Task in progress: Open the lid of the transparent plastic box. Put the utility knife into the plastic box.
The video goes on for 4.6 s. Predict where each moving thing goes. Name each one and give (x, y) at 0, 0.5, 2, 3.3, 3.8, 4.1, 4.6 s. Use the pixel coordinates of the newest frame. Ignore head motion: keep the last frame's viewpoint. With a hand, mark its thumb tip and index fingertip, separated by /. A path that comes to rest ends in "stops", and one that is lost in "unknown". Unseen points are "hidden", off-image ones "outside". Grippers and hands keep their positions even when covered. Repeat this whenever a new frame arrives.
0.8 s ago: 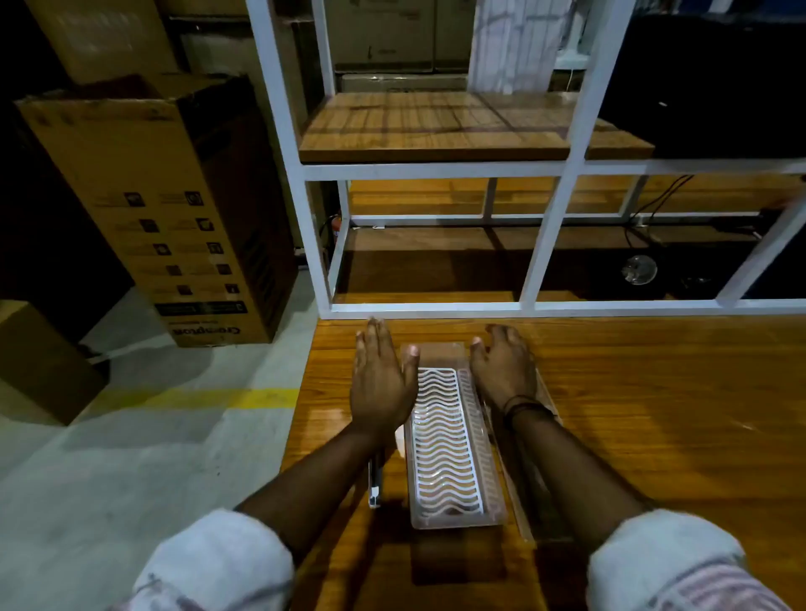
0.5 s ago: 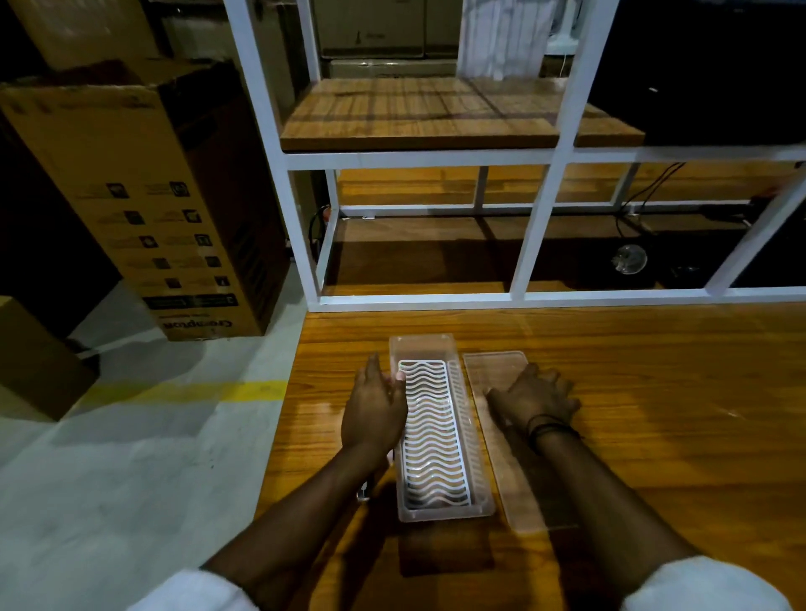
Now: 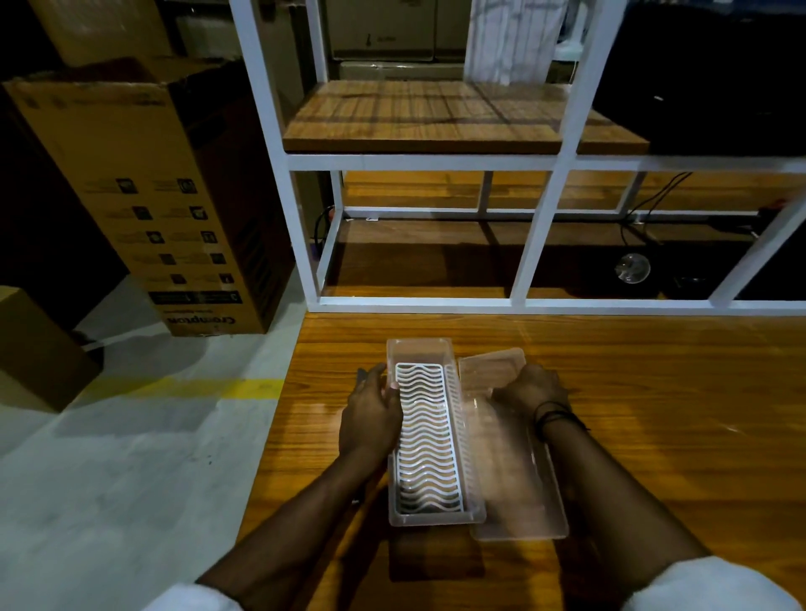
transparent plastic lid: (510, 442) (482, 415) (510, 437) stops
silver utility knife: (349, 477) (349, 477) (347, 419) (401, 375) (408, 375) (404, 369) (424, 399)
left hand: (396, 379)/(386, 362) (400, 378)/(391, 361) (362, 425)/(354, 436) (415, 456)/(400, 356) (421, 445)/(405, 350) (418, 436)/(398, 346) (407, 445)/(389, 379)
right hand: (488, 385)/(508, 382) (468, 342)/(471, 341) (404, 360)/(406, 350) (408, 352)/(402, 335) (415, 364)/(416, 325) (414, 377)/(415, 331) (427, 410)/(424, 360)

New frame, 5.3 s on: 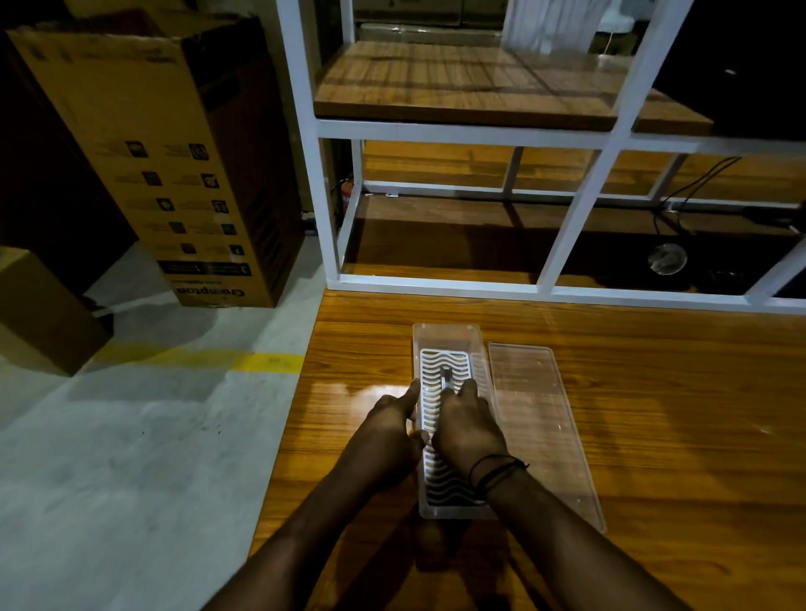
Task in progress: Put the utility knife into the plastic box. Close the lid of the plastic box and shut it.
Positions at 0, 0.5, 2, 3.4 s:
transparent plastic lid: (542, 431) (537, 430) (450, 412) (453, 416)
left hand: (423, 433)/(417, 371) (423, 432)/(415, 370) (415, 410)/(415, 395) (430, 374)/(420, 347)
right hand: (430, 435)/(446, 388) (516, 423)/(554, 398) (414, 438)/(452, 395) (449, 371)/(463, 366)

